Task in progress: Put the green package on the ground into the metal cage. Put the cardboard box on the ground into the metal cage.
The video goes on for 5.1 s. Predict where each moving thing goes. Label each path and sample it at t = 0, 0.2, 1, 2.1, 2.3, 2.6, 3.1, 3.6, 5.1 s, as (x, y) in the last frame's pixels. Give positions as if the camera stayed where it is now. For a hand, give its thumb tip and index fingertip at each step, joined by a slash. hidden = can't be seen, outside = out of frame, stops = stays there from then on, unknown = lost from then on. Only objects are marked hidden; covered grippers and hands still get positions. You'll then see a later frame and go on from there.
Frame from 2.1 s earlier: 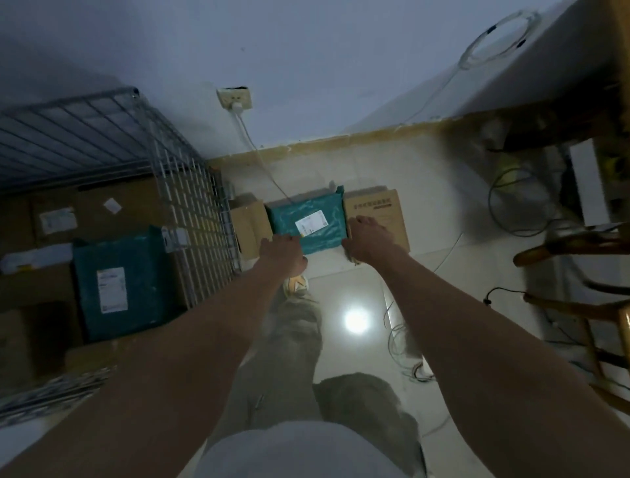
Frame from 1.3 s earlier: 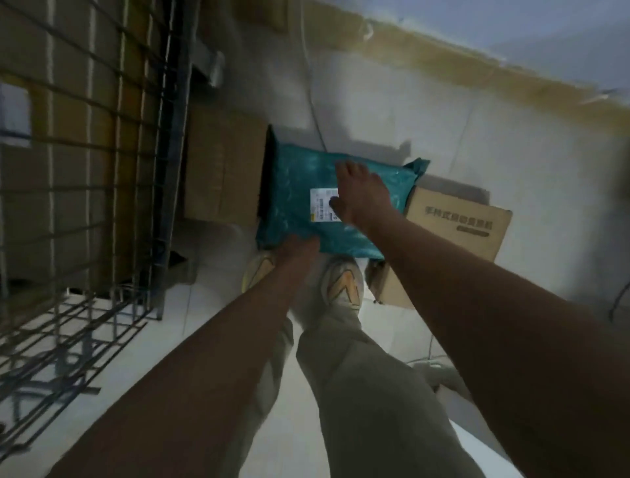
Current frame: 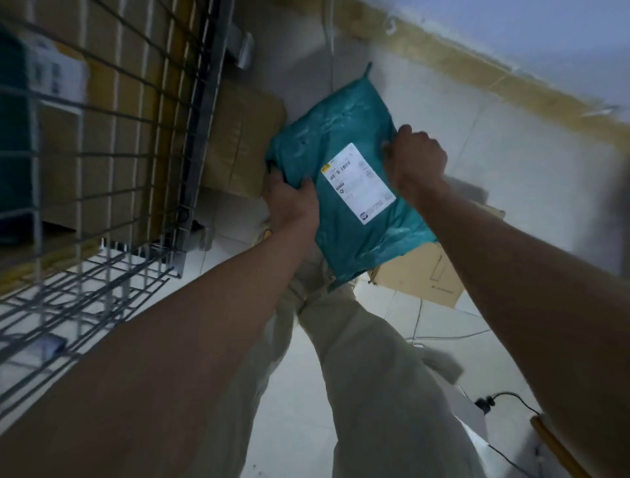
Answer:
green plastic mailer package: (351, 180) (388, 181) hidden outside outside outside outside outside (66, 185)
left hand: (306, 176)/(290, 176) (325, 149)/(300, 134) unknown
right hand: (391, 140)/(406, 140) (472, 142)/(490, 153) unknown

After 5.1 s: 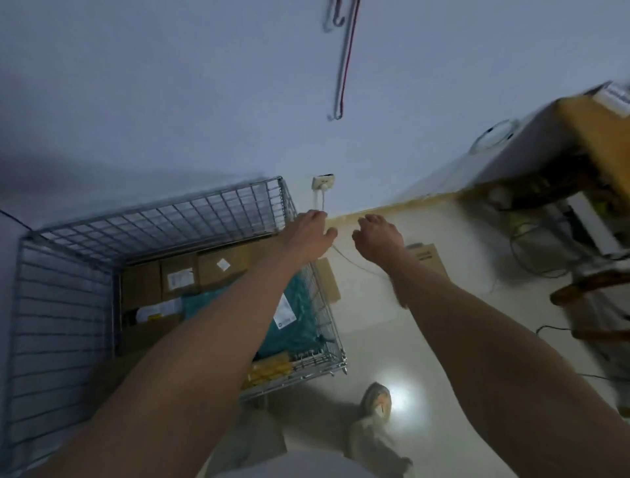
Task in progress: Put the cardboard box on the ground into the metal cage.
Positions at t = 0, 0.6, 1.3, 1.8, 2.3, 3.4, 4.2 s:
flat cardboard box with noodle maker drawing: (423, 266) (423, 266) (423, 266) (419, 269) (429, 264) (326, 274) (136, 313)
left hand: (334, 226)/(323, 214) (441, 254)/(419, 251) (416, 280)/(405, 280) (402, 272)/(398, 279) (406, 263)/(397, 273) (242, 288)/(271, 299) (61, 314)/(76, 328)
right hand: (359, 230)/(364, 226) (488, 253)/(489, 256) (453, 268)/(457, 269) (439, 265)/(440, 273) (451, 257)/(454, 266) (372, 242)/(382, 249) (168, 296)/(186, 299)

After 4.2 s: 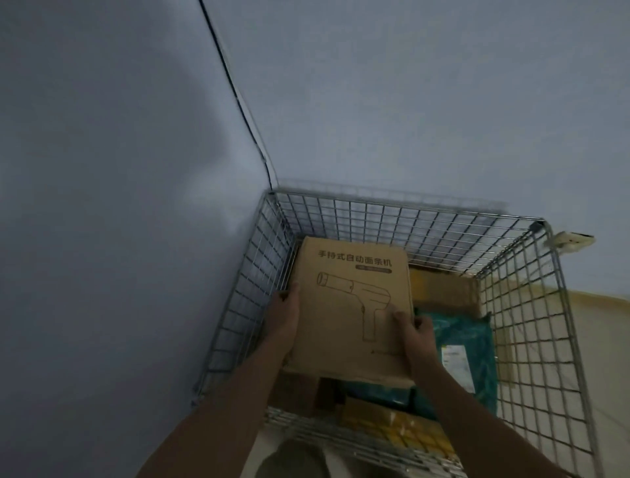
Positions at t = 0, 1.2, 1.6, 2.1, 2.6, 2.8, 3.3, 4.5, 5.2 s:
flat cardboard box with noodle maker drawing: (351, 309) (314, 288) stops
small cardboard box with three printed characters: (504, 355) (504, 355) (504, 355) (504, 355) (504, 355) (504, 355) (504, 355) (544, 364) outside
left hand: (297, 279)/(297, 296) (296, 291)/(281, 287) (336, 300)/(325, 286) outside/(620, 341) outside outside outside (539, 375)/(535, 383) outside
right hand: (395, 309)/(404, 320) (335, 307)/(348, 301) (355, 309)/(359, 308) outside outside outside outside (565, 337)/(564, 338) outside

